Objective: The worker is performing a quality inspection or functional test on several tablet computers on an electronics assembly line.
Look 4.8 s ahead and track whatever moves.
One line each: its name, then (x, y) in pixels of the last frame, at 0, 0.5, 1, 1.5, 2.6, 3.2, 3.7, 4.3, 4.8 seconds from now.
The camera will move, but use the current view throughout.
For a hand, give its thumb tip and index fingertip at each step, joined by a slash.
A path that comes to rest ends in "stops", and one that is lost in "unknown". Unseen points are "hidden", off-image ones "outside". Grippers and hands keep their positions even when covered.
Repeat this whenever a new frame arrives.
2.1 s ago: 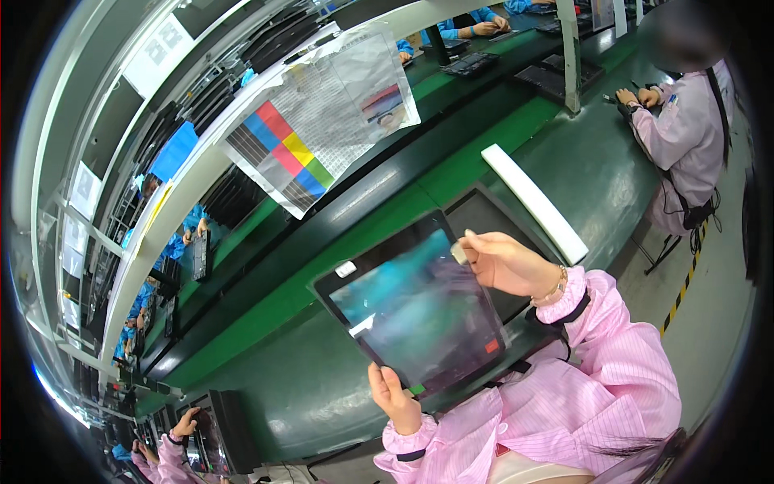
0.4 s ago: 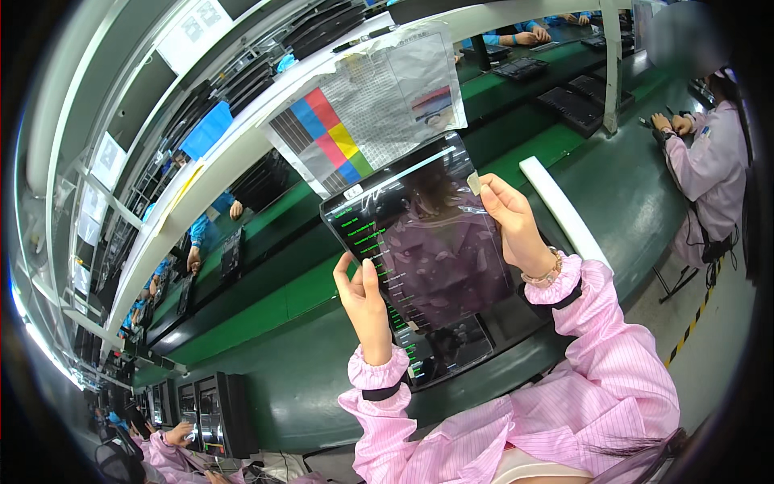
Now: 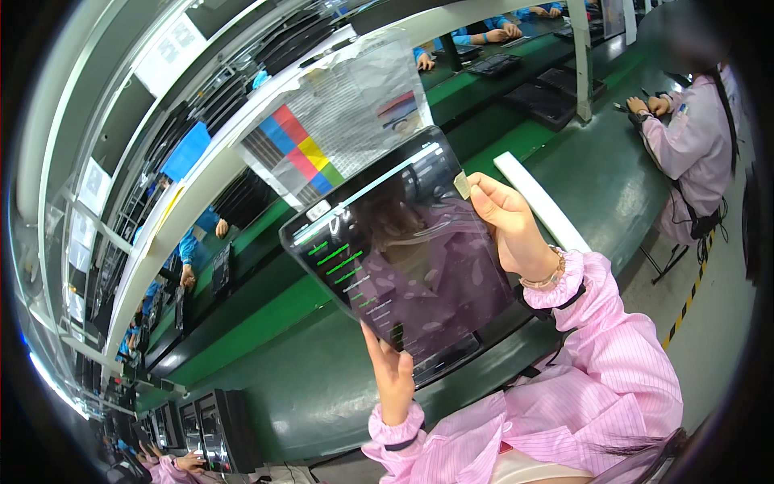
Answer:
black tablet with white sticker: (405, 248) (403, 262) (400, 265) (394, 267) (394, 264) (404, 272) (498, 306) (492, 275) (360, 351)
black tablet: (445, 357) (445, 357) (445, 357) (445, 357) (445, 357) (445, 357) (445, 357) (408, 321) (286, 381)
black two-slot tray: (484, 336) (484, 336) (484, 336) (484, 336) (484, 336) (484, 336) (484, 336) (448, 294) (318, 365)
left hand: (407, 356)/(357, 323) (422, 378)/(364, 351) (421, 380)/(363, 356) (419, 381)/(364, 357) (416, 381)/(360, 357) (397, 388)/(356, 360) (460, 339)/(467, 327) (460, 303)/(457, 301) (315, 376)/(333, 371)
right hand: (477, 195)/(456, 197) (479, 212)/(458, 215) (477, 217)/(453, 220) (472, 218)/(451, 222) (470, 214)/(446, 219) (488, 225)/(463, 228) (601, 201)/(589, 182) (553, 274)/(550, 253) (411, 391)/(405, 351)

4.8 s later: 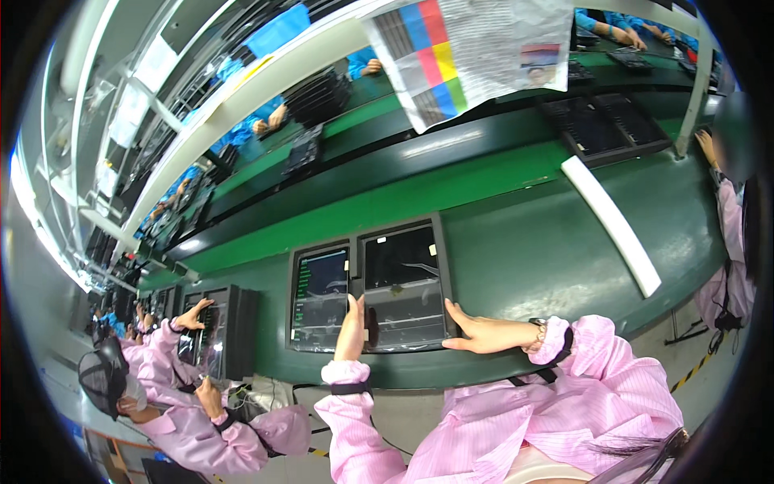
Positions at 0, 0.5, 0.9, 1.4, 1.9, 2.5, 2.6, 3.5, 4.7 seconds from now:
black tablet with white sticker: (403, 288) (375, 289) (373, 291) (378, 293) (374, 293) stops
black tablet: (321, 299) (301, 296) stops
black two-slot tray: (360, 290) (337, 288) stops
black two-slot tray: (605, 126) (605, 126) (605, 126) (605, 126) (582, 131) (540, 145) (528, 164) (526, 216) (554, 257)
black tablet: (584, 128) (584, 128) (584, 128) (584, 128) (568, 123) (501, 146) (486, 166) (496, 232) (513, 269)
black tablet: (631, 120) (631, 120) (631, 120) (631, 120) (610, 125) (576, 139) (566, 152) (567, 195) (596, 244)
long white foam strip: (617, 223) (617, 223) (621, 233) (653, 247) (654, 248) (654, 248) (654, 248) (660, 287) (628, 224)
left hand: (349, 300)/(366, 299) (329, 284)/(329, 275) (406, 270)/(395, 239) (406, 251)/(399, 233) (395, 261)/(386, 243) (360, 372)/(350, 352) (364, 369)/(358, 350) (558, 317)/(560, 285) (477, 323)/(466, 294)
right hand: (448, 347)/(453, 304) (540, 291)/(539, 264) (609, 280)/(611, 252) (625, 280)/(642, 254) (560, 177)/(560, 174) (512, 189)/(519, 182) (503, 219)/(510, 210) (646, 294)/(657, 262) (599, 253)/(597, 226)

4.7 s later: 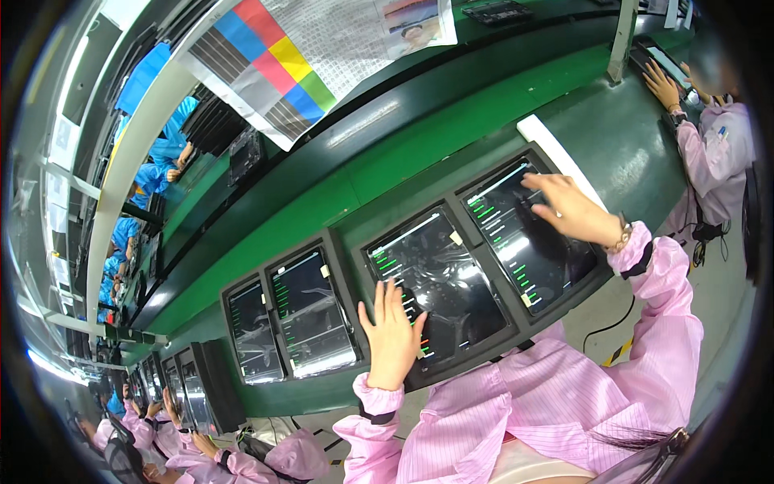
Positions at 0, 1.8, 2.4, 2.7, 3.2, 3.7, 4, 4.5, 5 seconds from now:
long white foam strip: (568, 173) (462, 206) (510, 188) (556, 162) (569, 149) (576, 153) stops
left hand: (422, 320)/(400, 295) (438, 350)/(406, 329) (479, 338)/(453, 308) (538, 316)/(529, 281) (506, 300)/(483, 264) (415, 275)/(384, 251) (416, 287)/(383, 259) (415, 333)/(386, 303) unknown
right hand: (540, 213)/(531, 182) (519, 294)/(514, 257) (553, 282)/(556, 245) (598, 249)/(594, 217) (612, 236)/(613, 205) (618, 230)/(611, 203) (541, 217)/(524, 190) (529, 202)/(516, 170) (449, 252)/(452, 256)

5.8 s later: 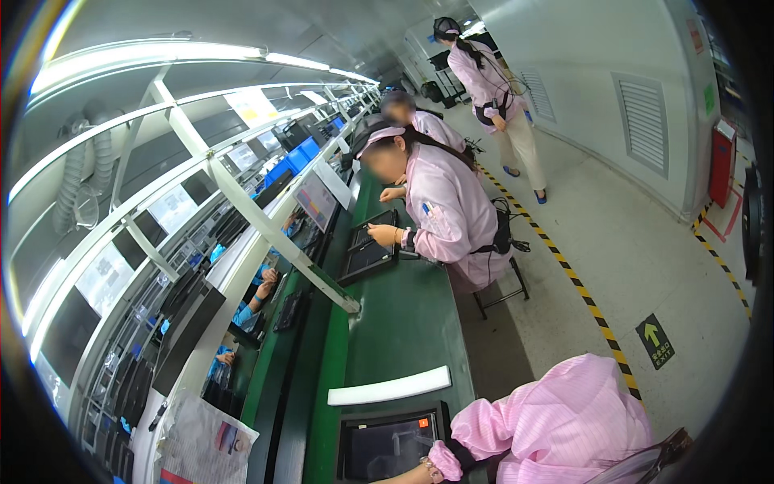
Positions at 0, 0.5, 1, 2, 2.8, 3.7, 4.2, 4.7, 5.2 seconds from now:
right hand: outside outside outside (246, 461)/(244, 473) (273, 462)/(277, 476) (290, 481)/outside outside outside (295, 483)/outside

